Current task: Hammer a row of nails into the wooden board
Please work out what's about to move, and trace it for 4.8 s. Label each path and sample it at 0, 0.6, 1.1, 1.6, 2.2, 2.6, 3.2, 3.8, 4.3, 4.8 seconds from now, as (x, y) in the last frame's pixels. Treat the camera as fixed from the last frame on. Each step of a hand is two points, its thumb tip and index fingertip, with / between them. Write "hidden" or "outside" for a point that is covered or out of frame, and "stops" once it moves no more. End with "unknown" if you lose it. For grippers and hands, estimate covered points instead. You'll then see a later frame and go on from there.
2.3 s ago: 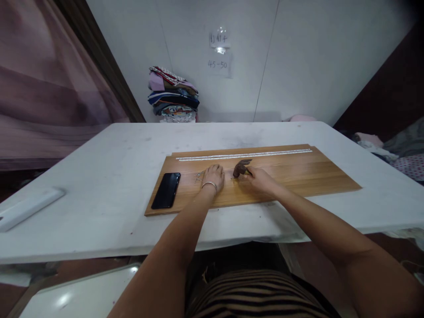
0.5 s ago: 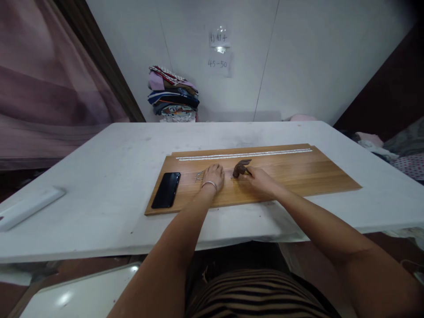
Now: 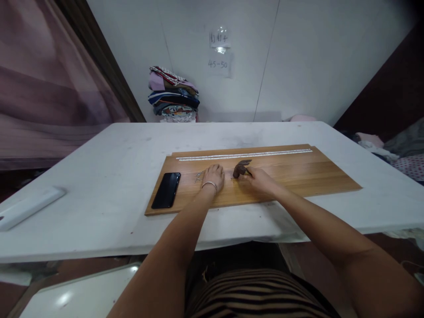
claw hammer with black grip: (242, 169) (242, 168) (241, 169) (242, 168) (242, 168) (242, 168) (242, 169) (242, 169) (250, 163) (224, 156)
left hand: (223, 172)/(223, 172) (222, 172)/(223, 172) (222, 172)/(223, 172) (223, 172)/(224, 171) (222, 172)/(223, 173) (222, 172)/(224, 172) (223, 172)/(223, 172) (222, 172)/(223, 172) (224, 167)/(228, 168) (226, 160)/(226, 166)
right hand: (244, 176)/(242, 176) (243, 176)/(242, 176) (243, 176)/(242, 176) (243, 175)/(243, 175) (243, 175)/(242, 175) (243, 175)/(242, 175) (243, 176)/(242, 175) (243, 176)/(242, 176) (242, 169)/(245, 166) (236, 174)/(227, 165)

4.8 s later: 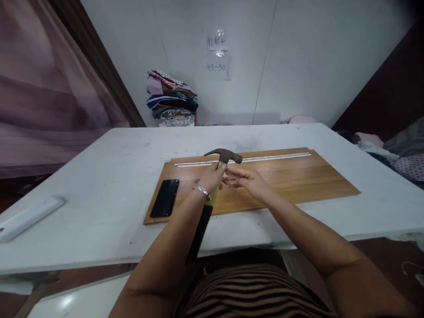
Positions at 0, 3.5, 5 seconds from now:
claw hammer with black grip: (223, 163) (225, 176) (226, 177)
left hand: (225, 167)/(225, 172) (226, 183)/(225, 183) (226, 183)/(224, 183)
right hand: (234, 181)/(226, 173) (279, 172)/(277, 174) (279, 172)/(277, 174)

